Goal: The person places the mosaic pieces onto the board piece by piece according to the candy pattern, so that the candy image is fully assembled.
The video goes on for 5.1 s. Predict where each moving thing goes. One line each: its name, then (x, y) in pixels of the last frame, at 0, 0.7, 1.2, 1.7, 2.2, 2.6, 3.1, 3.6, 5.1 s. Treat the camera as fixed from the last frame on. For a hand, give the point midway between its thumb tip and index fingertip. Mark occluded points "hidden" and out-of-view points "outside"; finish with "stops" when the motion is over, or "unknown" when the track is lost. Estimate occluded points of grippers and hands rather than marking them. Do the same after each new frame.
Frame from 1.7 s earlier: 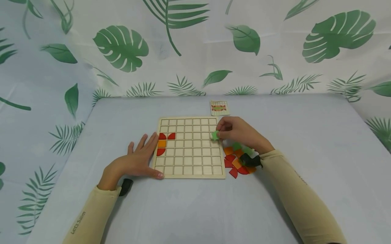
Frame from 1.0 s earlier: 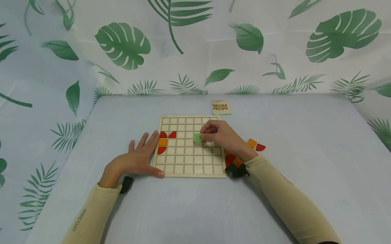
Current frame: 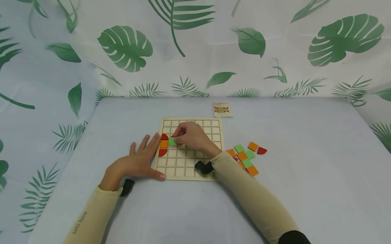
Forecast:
red quarter-circle tile: (261, 151) (261, 151) (261, 151) (261, 151) (261, 151) (261, 151) (263, 150) (254, 148) (180, 135)
right hand: (181, 139) (182, 142) (182, 143) (187, 146) (204, 144) (241, 136) (266, 151) (259, 149) (188, 134)

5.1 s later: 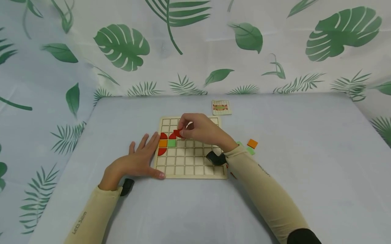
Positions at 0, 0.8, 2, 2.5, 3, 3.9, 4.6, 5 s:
red quarter-circle tile: (178, 134) (172, 144) (171, 151) stops
right hand: (187, 132) (181, 143) (181, 149) (182, 149) (184, 149) (213, 143) (238, 142) (237, 146)

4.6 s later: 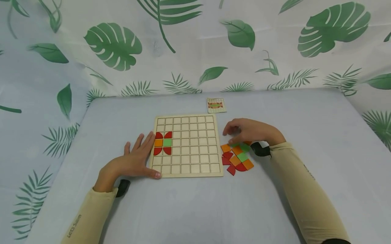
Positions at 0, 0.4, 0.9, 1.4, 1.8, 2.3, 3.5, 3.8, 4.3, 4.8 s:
orange square tile: (225, 148) (225, 147) (224, 142) (224, 136) (221, 132) (207, 129) (180, 129) (179, 130) (176, 134) (176, 134)
right hand: (233, 140) (232, 144) (230, 143) (230, 137) (228, 130) (215, 128) (189, 128) (188, 129) (185, 131) (184, 132)

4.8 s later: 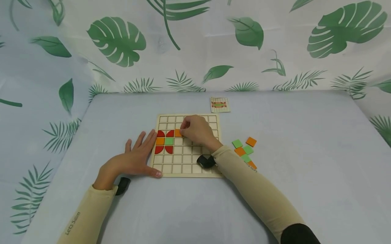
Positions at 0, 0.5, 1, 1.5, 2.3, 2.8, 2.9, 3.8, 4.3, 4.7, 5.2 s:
light green square tile: (237, 144) (237, 144) (237, 144) (237, 144) (233, 135) (233, 131) (233, 129) (211, 131) (194, 135) (184, 138) (180, 138)
right hand: (187, 131) (187, 131) (195, 137) (223, 134) (238, 134) (239, 133) (239, 131) (220, 129) (203, 133) (194, 136) (188, 137)

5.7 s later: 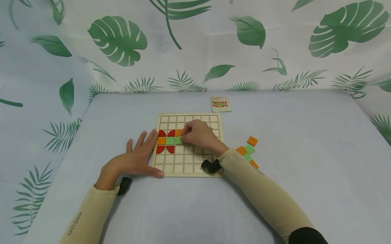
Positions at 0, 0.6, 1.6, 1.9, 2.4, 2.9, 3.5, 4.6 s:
orange square tile: (252, 141) (252, 141) (252, 141) (252, 141) (252, 141) (252, 141) (247, 132) (225, 131)
right hand: (189, 138) (189, 138) (193, 148) (201, 143) (237, 132) (254, 136) (252, 133) (234, 129)

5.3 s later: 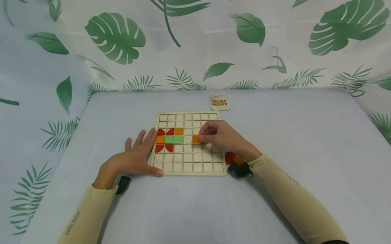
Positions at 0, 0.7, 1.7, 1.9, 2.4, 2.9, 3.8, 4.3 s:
orange square tile: (197, 139) (185, 142) (178, 147) stops
orange square tile: (241, 149) (241, 149) (241, 149) (241, 149) (241, 149) (241, 149) (241, 150) (235, 142)
right hand: (206, 138) (194, 141) (188, 146) (188, 146) (190, 148) (201, 143) (238, 143) (239, 138)

